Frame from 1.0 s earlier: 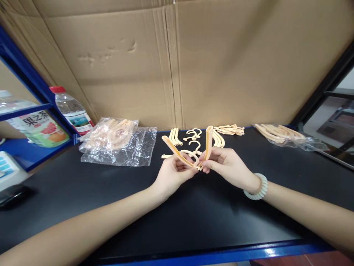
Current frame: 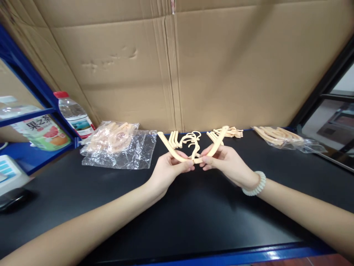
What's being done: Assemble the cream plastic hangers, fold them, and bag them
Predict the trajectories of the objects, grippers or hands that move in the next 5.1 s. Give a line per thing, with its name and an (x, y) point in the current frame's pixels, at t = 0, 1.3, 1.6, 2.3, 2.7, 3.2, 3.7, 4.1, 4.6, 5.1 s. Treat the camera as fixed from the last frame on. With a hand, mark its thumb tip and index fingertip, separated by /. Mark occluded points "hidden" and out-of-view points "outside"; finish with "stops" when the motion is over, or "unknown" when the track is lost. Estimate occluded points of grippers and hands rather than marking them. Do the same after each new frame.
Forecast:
left hand: (195, 163)/(187, 158) (170, 161)/(166, 162) (171, 161)/(168, 162) (171, 161)/(169, 162) (169, 161)/(168, 161) (170, 161)/(172, 160) (170, 160)/(172, 159) (170, 159)/(171, 159) (169, 159)/(171, 159) (167, 160)/(171, 157)
right hand: (203, 158)/(203, 155) (228, 161)/(234, 157) (227, 162)/(231, 159) (226, 162)/(230, 160) (228, 161)/(230, 157) (227, 160)/(227, 158) (226, 160)/(227, 159) (227, 159)/(227, 159) (226, 159)/(226, 158) (227, 159)/(224, 155)

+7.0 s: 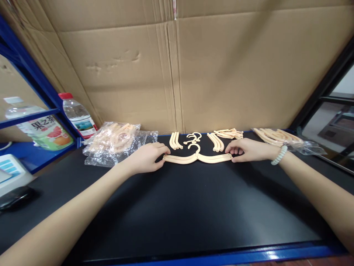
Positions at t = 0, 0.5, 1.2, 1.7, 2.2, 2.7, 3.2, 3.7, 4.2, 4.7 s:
cream hanger arm: (171, 141) (171, 141) (171, 141) (171, 141) (171, 141) (172, 141) (172, 141) (182, 143) (188, 147) (174, 157)
cream hanger hook: (190, 142) (190, 142) (190, 142) (190, 142) (190, 142) (190, 142) (188, 136) (209, 139) (209, 140) (205, 143)
left hand: (165, 159)/(170, 156) (165, 159)/(169, 159) (164, 159)/(168, 157) (159, 154)/(169, 155) (164, 146)/(170, 147) (166, 146)/(172, 148) (169, 146)/(173, 148) (176, 153)/(184, 155) (191, 164)/(186, 162) (192, 167)/(185, 165)
right hand: (232, 160)/(226, 156) (231, 160)/(228, 158) (232, 160)/(227, 156) (234, 158)/(231, 157) (213, 140)/(210, 141) (187, 139)/(186, 137) (183, 134)/(184, 133) (212, 130)/(212, 134) (216, 143)/(214, 145) (203, 160)/(204, 152)

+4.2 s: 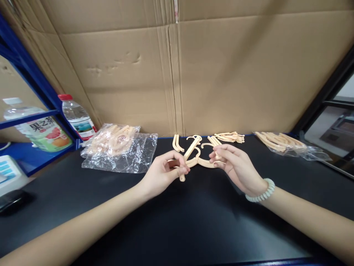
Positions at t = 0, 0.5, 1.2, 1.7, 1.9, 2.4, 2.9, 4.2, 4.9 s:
cream hanger arm: (188, 153) (174, 163) (177, 172) (179, 174) (179, 174) (179, 171) (179, 167) (174, 160) (173, 164)
cream hanger hook: (210, 146) (206, 149) (206, 157) (204, 159) (205, 159) (206, 161) (207, 161) (198, 155) (193, 157)
cream hanger arm: (212, 142) (212, 142) (212, 142) (212, 142) (212, 142) (212, 142) (212, 142) (216, 144) (201, 152)
left hand: (191, 170)/(185, 168) (192, 173)/(185, 171) (193, 176)/(189, 177) (194, 178)/(191, 179) (194, 178)/(191, 179) (196, 180)/(192, 180) (195, 174)/(188, 167) (196, 171)/(193, 167) (197, 176)/(191, 172)
right hand: (217, 149)/(215, 150) (204, 166)/(204, 157) (202, 170)/(202, 174) (200, 172)/(201, 175) (199, 172)/(200, 174) (197, 173)/(200, 174) (196, 174)/(200, 176) (217, 139)/(213, 140) (209, 160)/(208, 151)

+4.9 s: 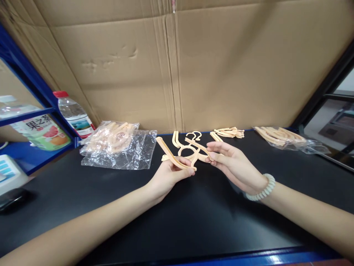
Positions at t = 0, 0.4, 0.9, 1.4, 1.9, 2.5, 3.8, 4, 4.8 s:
cream hanger arm: (173, 159) (173, 160) (173, 160) (173, 161) (173, 162) (170, 162) (182, 163) (184, 167) (182, 165)
cream hanger hook: (193, 151) (192, 154) (191, 158) (190, 163) (190, 163) (190, 158) (204, 144) (203, 147) (201, 148)
cream hanger arm: (201, 147) (190, 152) (211, 147) (207, 153) (205, 156) (200, 154) (217, 161) (216, 165) (215, 163)
left hand: (198, 171)/(191, 167) (197, 173)/(191, 168) (198, 173)/(192, 169) (200, 178)/(195, 176) (198, 179)/(192, 176) (196, 174)/(189, 172) (174, 163)/(172, 162) (173, 166)/(172, 169) (168, 160)/(164, 163)
right hand: (208, 155)/(208, 146) (203, 164)/(199, 155) (203, 160)/(203, 159) (199, 167)/(198, 166) (197, 169)/(197, 170) (195, 171)/(199, 172) (230, 159)/(230, 160) (228, 164)/(229, 165) (225, 160)/(227, 158)

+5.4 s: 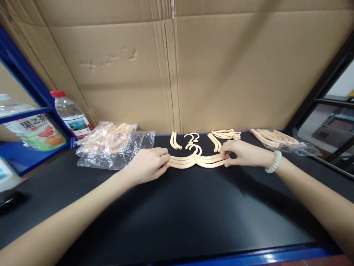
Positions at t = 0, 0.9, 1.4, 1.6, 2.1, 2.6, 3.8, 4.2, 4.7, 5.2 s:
left hand: (168, 162)/(162, 166) (191, 191)/(192, 194) stops
right hand: (224, 164)/(225, 161) (219, 198)/(220, 188) stops

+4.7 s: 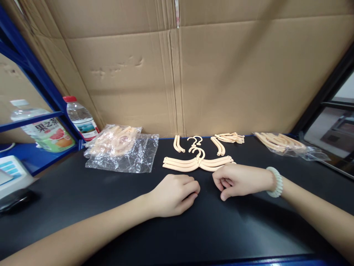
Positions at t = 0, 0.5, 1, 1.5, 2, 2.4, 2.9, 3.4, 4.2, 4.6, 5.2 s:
cream hanger arm: (175, 144) (175, 144) (175, 144) (175, 144) (175, 146) (174, 142) (186, 149) (184, 152) (183, 156) (177, 169) (179, 181)
cream hanger hook: (200, 139) (200, 139) (200, 139) (200, 139) (198, 139) (205, 133) (210, 145) (215, 135) (222, 147) (215, 153) (208, 158)
left hand: (194, 194)/(196, 197) (194, 195)/(195, 197) (191, 184)/(192, 188) (173, 150)/(177, 150) (175, 149)/(176, 151) (173, 143)/(177, 146) (188, 160)/(192, 166) (187, 163)/(180, 162) (192, 161)/(185, 152) (196, 166)/(181, 171) (200, 177)/(183, 180)

